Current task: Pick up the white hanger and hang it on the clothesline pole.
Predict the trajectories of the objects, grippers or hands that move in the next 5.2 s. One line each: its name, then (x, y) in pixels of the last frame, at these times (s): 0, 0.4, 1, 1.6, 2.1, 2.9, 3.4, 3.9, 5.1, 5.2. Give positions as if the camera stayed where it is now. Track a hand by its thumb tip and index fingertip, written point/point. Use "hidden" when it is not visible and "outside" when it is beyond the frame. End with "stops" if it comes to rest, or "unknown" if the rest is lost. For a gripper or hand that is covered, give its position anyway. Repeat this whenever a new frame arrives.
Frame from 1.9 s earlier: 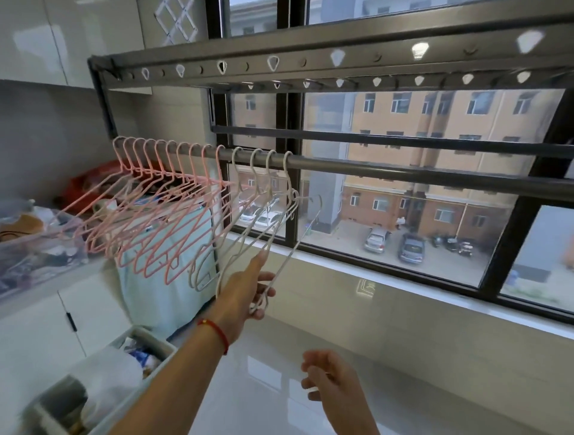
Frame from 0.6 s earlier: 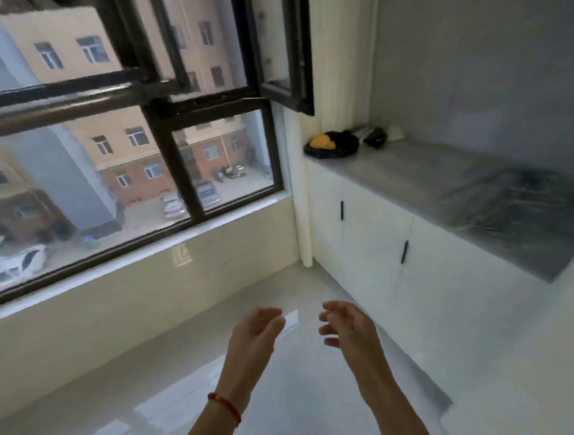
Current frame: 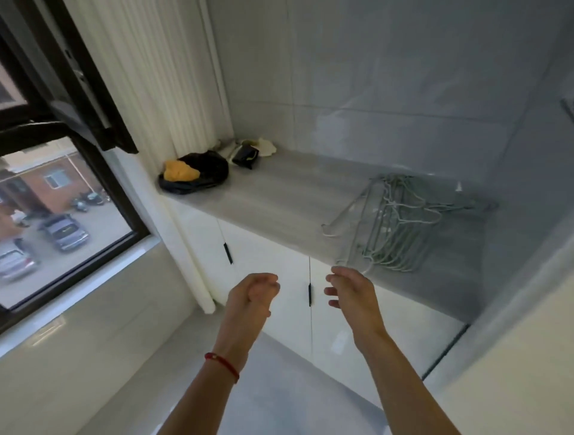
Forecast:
white hanger: (363, 208) (358, 192) (330, 177) (245, 290) hidden hidden hidden hidden hidden hidden
left hand: (273, 286)/(280, 279) (263, 242)/(268, 236) (254, 253)/(259, 246) (233, 352)/(231, 352) unknown
right hand: (333, 280)/(330, 271) (329, 224)/(330, 230) (321, 222)/(319, 216) (241, 354)/(230, 367) unknown

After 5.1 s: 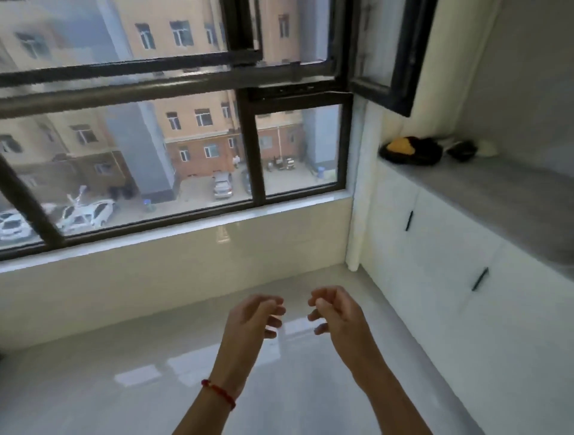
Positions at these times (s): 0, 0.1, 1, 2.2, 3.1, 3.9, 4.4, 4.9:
white hanger: hidden hidden outside (290, 296) outside outside outside outside
left hand: (269, 304)/(283, 304) (340, 289)/(352, 289) (511, 222)/(524, 224) (312, 314)/(311, 320) outside outside outside (117, 347)/(133, 334)
right hand: (320, 302)/(313, 298) (386, 292)/(380, 286) outside (346, 312)/(338, 310) outside outside outside (177, 328)/(167, 317)

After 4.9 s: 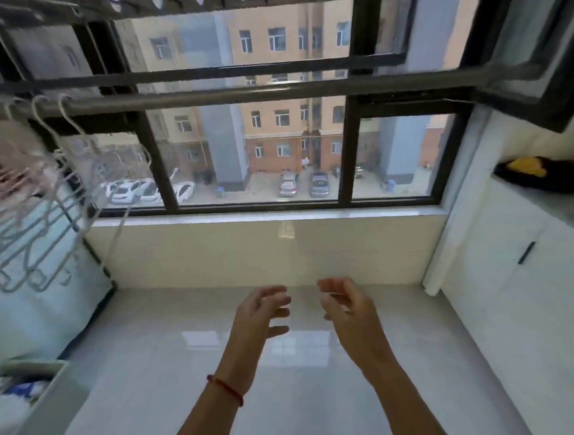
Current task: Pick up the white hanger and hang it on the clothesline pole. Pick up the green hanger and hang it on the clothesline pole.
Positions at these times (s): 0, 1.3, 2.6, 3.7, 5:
green wire hanger: hidden outside outside (181, 254) (125, 202)
left hand: (285, 298)/(288, 292) outside outside (142, 297)/(182, 305) (118, 234)/(134, 246)
right hand: (325, 296)/(320, 284) outside outside (272, 306)/(264, 290) (244, 304)/(231, 295)

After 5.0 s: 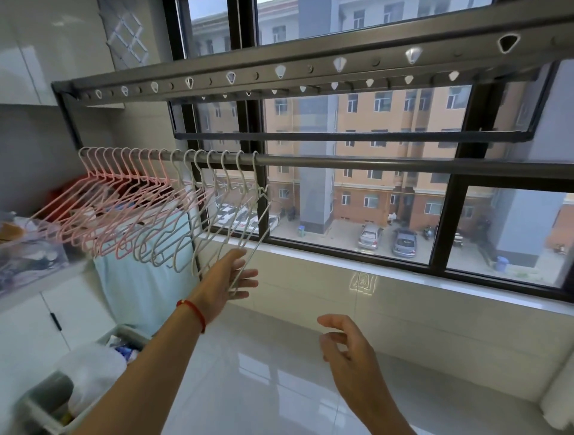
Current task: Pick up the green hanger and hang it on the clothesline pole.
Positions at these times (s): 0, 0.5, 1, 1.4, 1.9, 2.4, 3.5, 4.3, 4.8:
green wire hanger: hidden hidden hidden hidden hidden hidden (562, 347) (291, 219) (287, 225)
left hand: (245, 251)/(248, 263) (324, 360)/(325, 358) outside outside outside outside (485, 361)/(487, 367) (260, 245)/(262, 250) (259, 243)/(266, 254)
right hand: (326, 335)/(318, 323) (374, 387)/(368, 369) outside unknown

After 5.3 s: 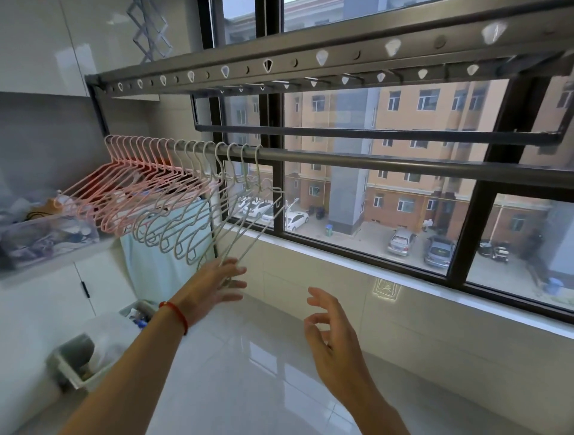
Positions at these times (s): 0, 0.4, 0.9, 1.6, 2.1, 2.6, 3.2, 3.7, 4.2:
green wire hanger: hidden hidden hidden hidden hidden outside (337, 301) (268, 217) (272, 222)
left hand: (247, 270)/(238, 262) (322, 355)/(317, 347) outside unknown
right hand: (309, 320)/(308, 292) (380, 356)/(380, 329) outside unknown

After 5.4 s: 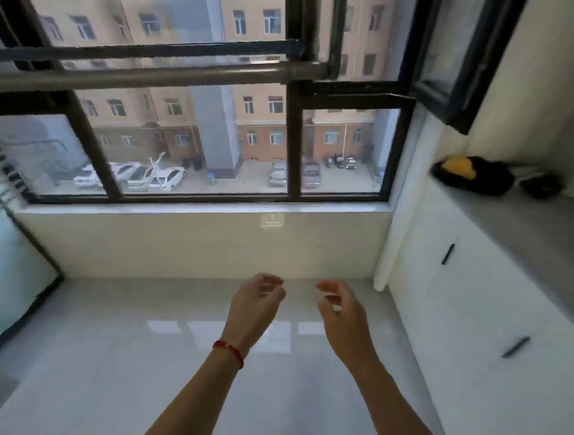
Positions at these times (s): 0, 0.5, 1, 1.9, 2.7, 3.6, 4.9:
green wire hanger: hidden outside outside (515, 254) (88, 252) outside hidden
left hand: (281, 288)/(285, 282) outside outside (490, 286)/(501, 296) (76, 294)/(84, 299) outside (469, 275)/(481, 272)
right hand: (323, 298)/(317, 287) outside outside (479, 295)/(484, 273) (180, 264)/(168, 254) (70, 255)/(54, 251) (549, 302)/(546, 298)

